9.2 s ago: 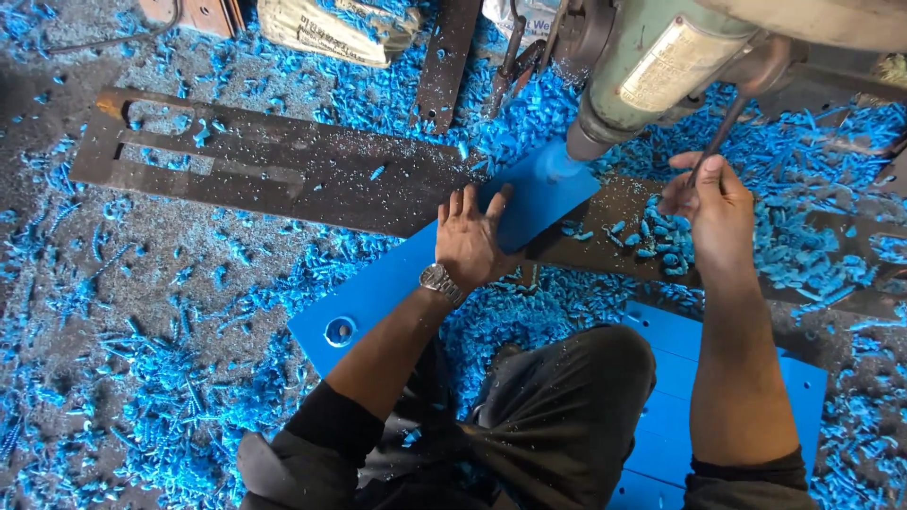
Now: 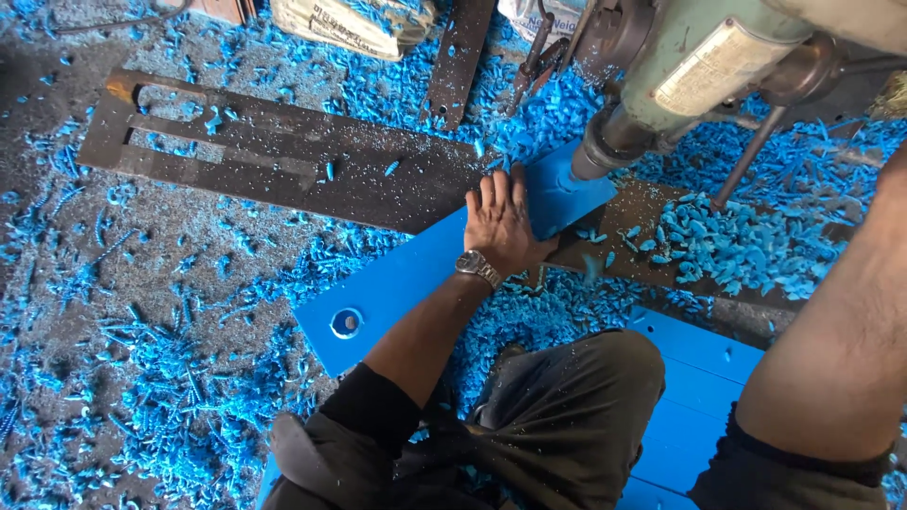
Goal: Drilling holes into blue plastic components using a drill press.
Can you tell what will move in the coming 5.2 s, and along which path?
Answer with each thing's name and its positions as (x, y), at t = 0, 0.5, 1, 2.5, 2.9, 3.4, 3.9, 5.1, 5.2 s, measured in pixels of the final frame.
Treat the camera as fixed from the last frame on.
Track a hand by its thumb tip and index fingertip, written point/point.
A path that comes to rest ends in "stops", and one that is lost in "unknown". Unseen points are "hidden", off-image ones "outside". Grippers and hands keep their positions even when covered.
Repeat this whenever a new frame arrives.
drill press metal feed handle: hidden hidden (742, 133) (863, 81) (848, 79) (840, 80) (843, 86) (832, 89) (832, 91)

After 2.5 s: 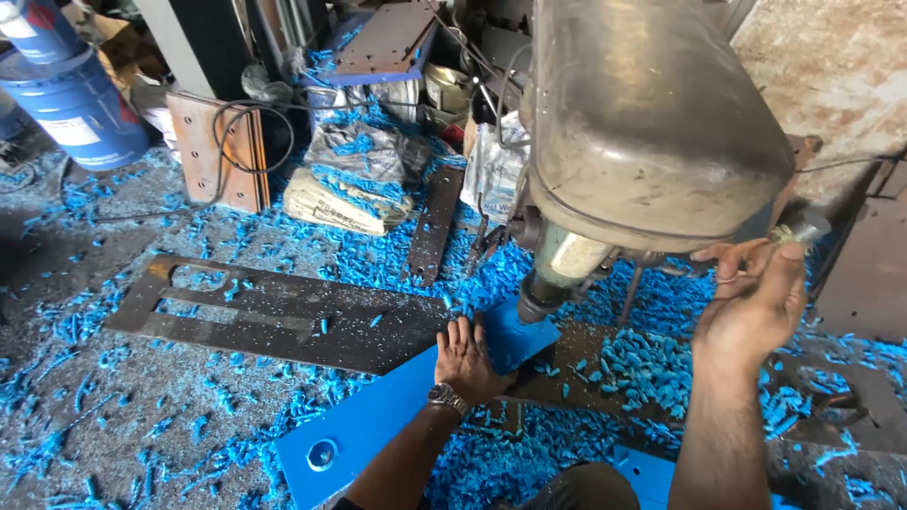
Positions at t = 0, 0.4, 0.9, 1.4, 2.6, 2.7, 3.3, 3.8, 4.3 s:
drill press metal feed handle: (687, 261) (679, 259) (675, 260) (677, 263) stops
right hand: (799, 249)/(752, 273) (795, 259)/(748, 286) (788, 264)/(740, 292) (786, 268)/(737, 298) (789, 274)/(734, 300) (786, 277)/(734, 300) (784, 281)/(731, 306) (777, 284)/(731, 312) (778, 295)/(727, 317)

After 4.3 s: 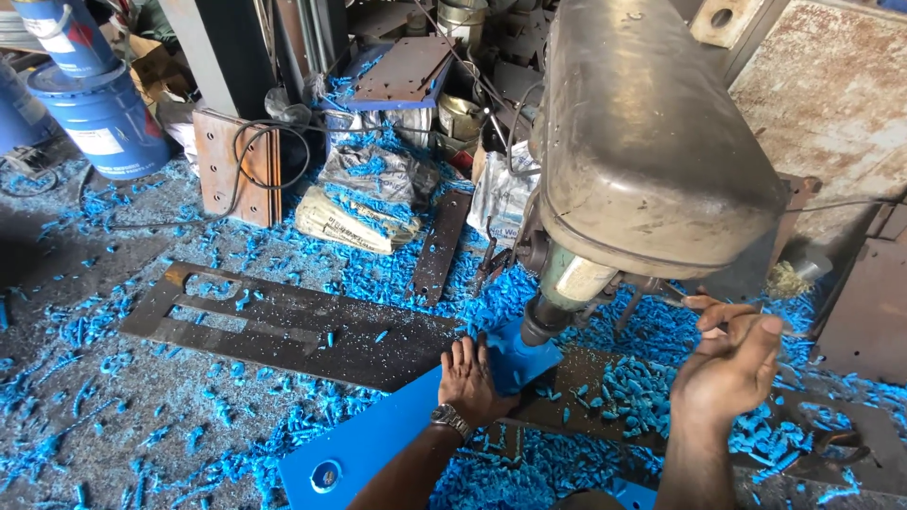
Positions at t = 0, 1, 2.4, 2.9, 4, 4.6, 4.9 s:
long blue plastic plate with two holes: (424, 417) (424, 406) (425, 404) (427, 408) (427, 411) (421, 413) (421, 455)
drill press metal feed handle: (676, 295) (681, 296) (681, 301) (680, 304) (644, 326) (655, 339) (649, 364)
left hand: (523, 400)/(476, 335) (519, 399)/(478, 332) (520, 399)/(481, 330) (521, 398)/(479, 329) (514, 403)/(475, 334) (514, 410)/(477, 344) (505, 480)/(480, 392)
right hand: (780, 327)/(730, 346) (781, 342)/(725, 353) (779, 358)/(727, 373) (777, 358)/(724, 369) (757, 157)/(732, 159) (679, 367)/(653, 401) (621, 432)/(604, 457)

